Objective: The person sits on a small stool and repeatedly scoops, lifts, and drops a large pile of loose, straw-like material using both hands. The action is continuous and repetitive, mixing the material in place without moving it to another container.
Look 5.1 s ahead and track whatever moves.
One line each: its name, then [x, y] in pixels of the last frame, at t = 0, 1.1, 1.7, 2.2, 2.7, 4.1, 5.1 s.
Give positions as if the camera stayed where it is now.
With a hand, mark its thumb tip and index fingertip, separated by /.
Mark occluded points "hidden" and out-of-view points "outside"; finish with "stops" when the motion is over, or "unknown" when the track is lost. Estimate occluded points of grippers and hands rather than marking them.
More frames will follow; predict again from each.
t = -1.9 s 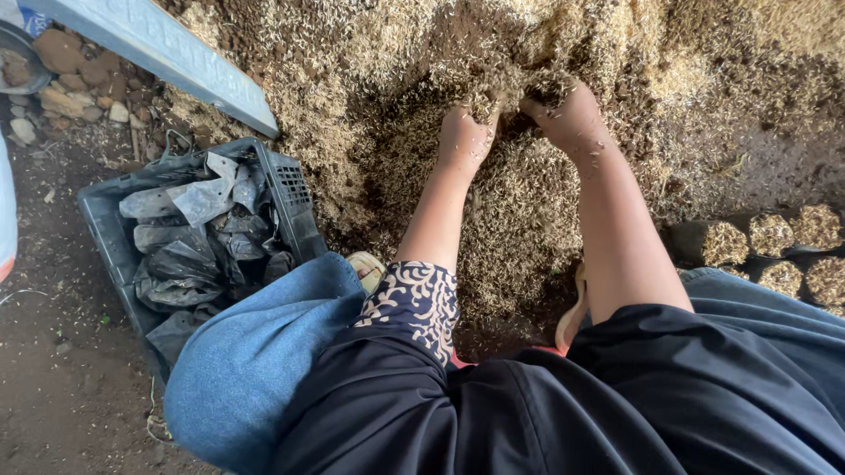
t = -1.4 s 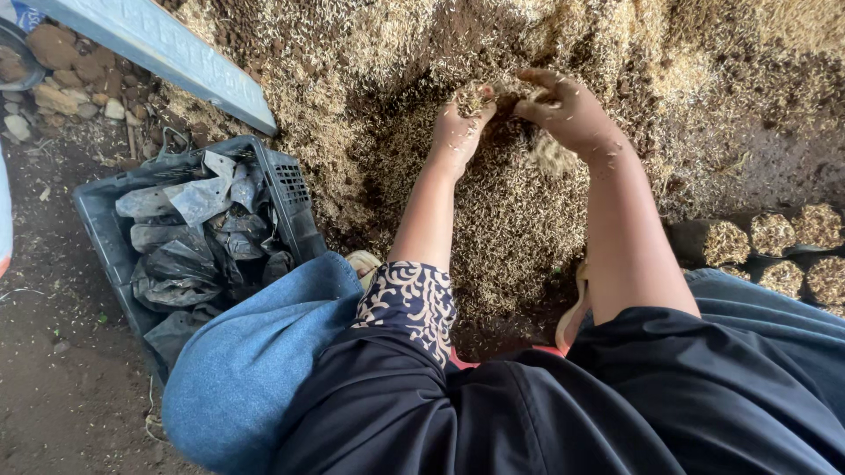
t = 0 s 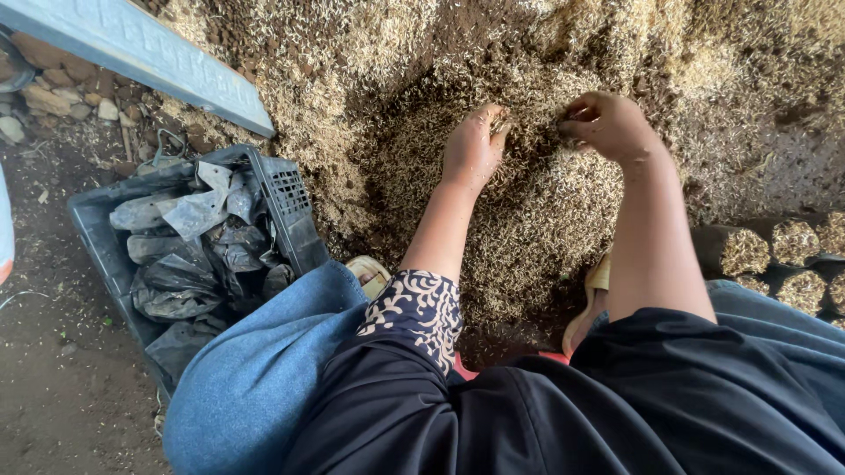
rice husk and soil mixture: [526, 158] [495, 137] [487, 125] [491, 90] [532, 139] [510, 135] [498, 139]
left hand: [506, 131]/[503, 118] [414, 114]/[377, 119] [442, 94]/[410, 109] [468, 69]/[448, 61] [509, 113]/[497, 81] [436, 134]/[425, 142] [462, 114]/[436, 91]
right hand: [567, 126]/[566, 116] [536, 36]/[552, 32] [464, 37]/[493, 46] [493, 67]/[514, 14] [543, 110]/[540, 85] [560, 85]/[540, 113] [534, 77]/[548, 64]

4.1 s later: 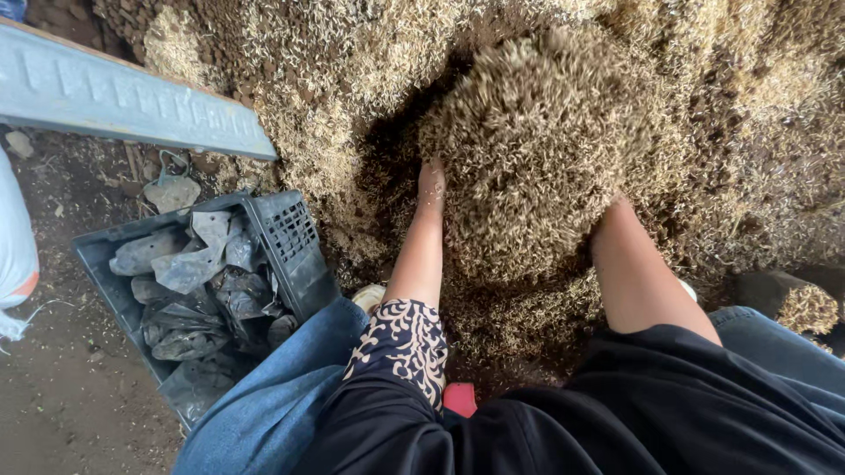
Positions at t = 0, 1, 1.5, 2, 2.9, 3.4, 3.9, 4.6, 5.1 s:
rice husk and soil mixture: [531, 152] [517, 171] [513, 170] [515, 146] [496, 137] [502, 112] [518, 156] [503, 137] [525, 141]
left hand: [451, 147]/[439, 152] [477, 142]/[449, 113] [430, 191]/[394, 183] [461, 170]/[462, 168] [412, 124]/[375, 139] [447, 111]/[445, 138] [434, 110]/[442, 138] [443, 107]/[447, 129] [505, 145]/[492, 144]
right hand: [589, 107]/[565, 130] [558, 112]/[576, 89] [599, 148]/[622, 169] [574, 129]/[562, 136] [552, 22]/[593, 31] [532, 49]/[547, 63] [560, 66]/[582, 66] [481, 58]/[521, 67] [571, 114]/[599, 57]

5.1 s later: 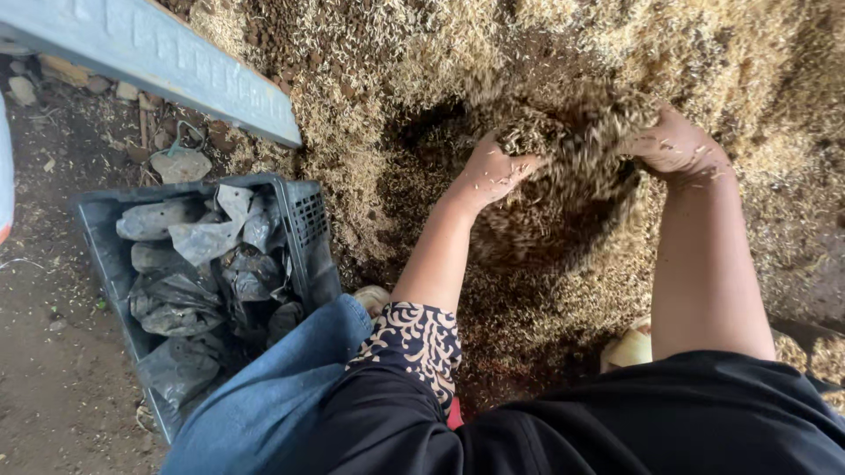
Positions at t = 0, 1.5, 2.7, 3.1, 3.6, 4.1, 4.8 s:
rice husk and soil mixture: [561, 165] [504, 165] [548, 188] [528, 181] [532, 170] [558, 167] [555, 231]
left hand: [545, 166]/[530, 162] [452, 128]/[440, 142] [499, 139]/[471, 133] [473, 132]/[431, 139] [483, 114]/[459, 128] [549, 141]/[526, 102] [533, 182]/[528, 179]
right hand: [610, 147]/[643, 97] [502, 98]/[507, 98] [600, 108]/[613, 102] [532, 103]/[576, 91] [526, 89]/[532, 99] [581, 131]/[574, 102] [572, 221]/[571, 180]

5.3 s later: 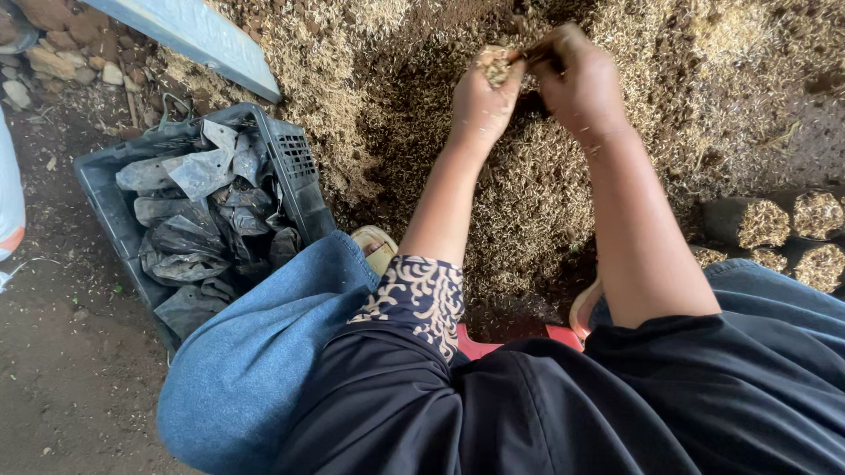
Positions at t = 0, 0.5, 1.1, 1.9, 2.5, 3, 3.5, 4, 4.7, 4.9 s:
rice husk and soil mixture: [522, 132] [542, 141] [524, 119] [539, 70] [527, 108] [531, 80] [487, 107] [475, 119] [496, 107] [494, 110]
left hand: [520, 72]/[514, 65] [499, 59]/[474, 41] [444, 117]/[411, 115] [485, 39]/[468, 24] [442, 113]/[408, 107] [484, 82]/[460, 93] [364, 68]/[308, 71] [388, 154]/[365, 129] [387, 120]/[347, 140] [419, 109]/[378, 143]
right hand: [543, 72]/[540, 60] [669, 55]/[700, 61] [621, 93]/[629, 110] [569, 31]/[578, 16] [621, 73]/[648, 85] [596, 36]/[586, 63] [569, 3]/[578, 3] [535, 34]/[544, 29] [594, 52]/[603, 53] [556, 70]/[578, 76]

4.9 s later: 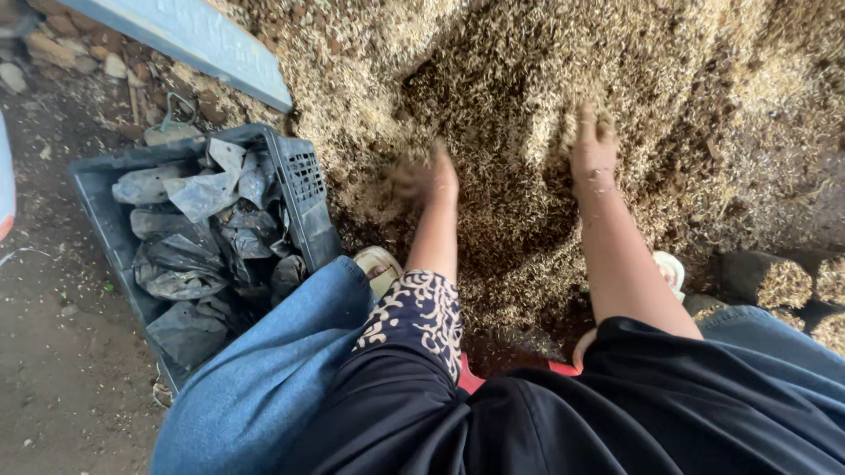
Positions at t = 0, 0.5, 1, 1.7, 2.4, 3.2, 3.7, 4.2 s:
rice husk and soil mixture: [515, 145] [549, 129] [532, 169] [540, 143] [532, 175] [539, 155] [532, 176] [542, 175]
left hand: [437, 136]/[392, 165] [520, 99]/[494, 88] [457, 175]/[420, 191] [501, 117]/[491, 113] [476, 186]/[449, 209] [467, 208]/[450, 211] [499, 192]/[486, 203] [501, 187]/[462, 159]
right hand: [581, 108]/[602, 114] [584, 101]/[615, 77] [612, 165]/[622, 187] [626, 98]/[641, 99] [589, 186]/[585, 203] [576, 217]/[600, 232] [563, 190]/[559, 202] [576, 192]/[601, 191]

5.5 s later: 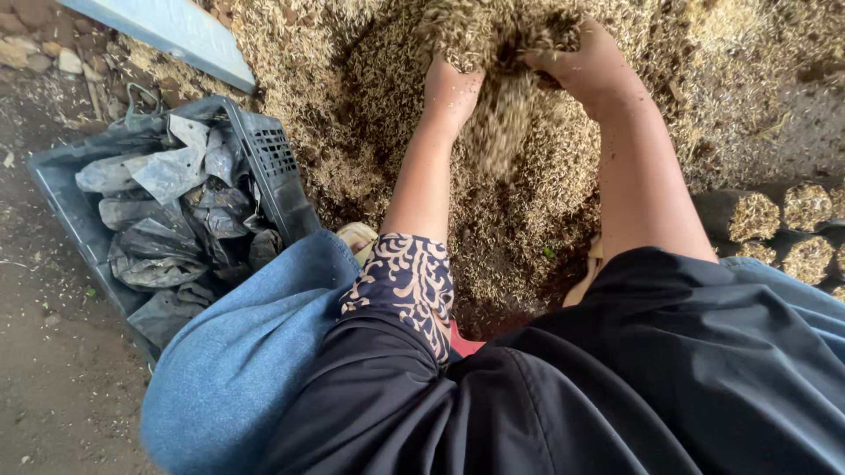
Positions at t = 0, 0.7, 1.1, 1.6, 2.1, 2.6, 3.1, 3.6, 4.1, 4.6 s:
rice husk and soil mixture: [508, 86] [496, 105] [502, 99] [488, 73] [487, 59] [504, 54] [501, 46] [509, 47] [503, 81] [499, 72]
left hand: [476, 70]/[468, 57] [469, 135]/[475, 93] [461, 63]/[443, 49] [457, 78]/[412, 50] [448, 32]/[413, 0] outside outside [504, 29]/outside [415, 75]/[368, 62] [429, 64]/[427, 98]
right hand: [534, 58]/[576, 17] [507, 142]/[504, 106] [532, 66]/[553, 15] [527, 53]/[558, 30] [524, 19]/[514, 10] outside outside [510, 28]/outside [603, 18]/[619, 6] outside/[587, 10]

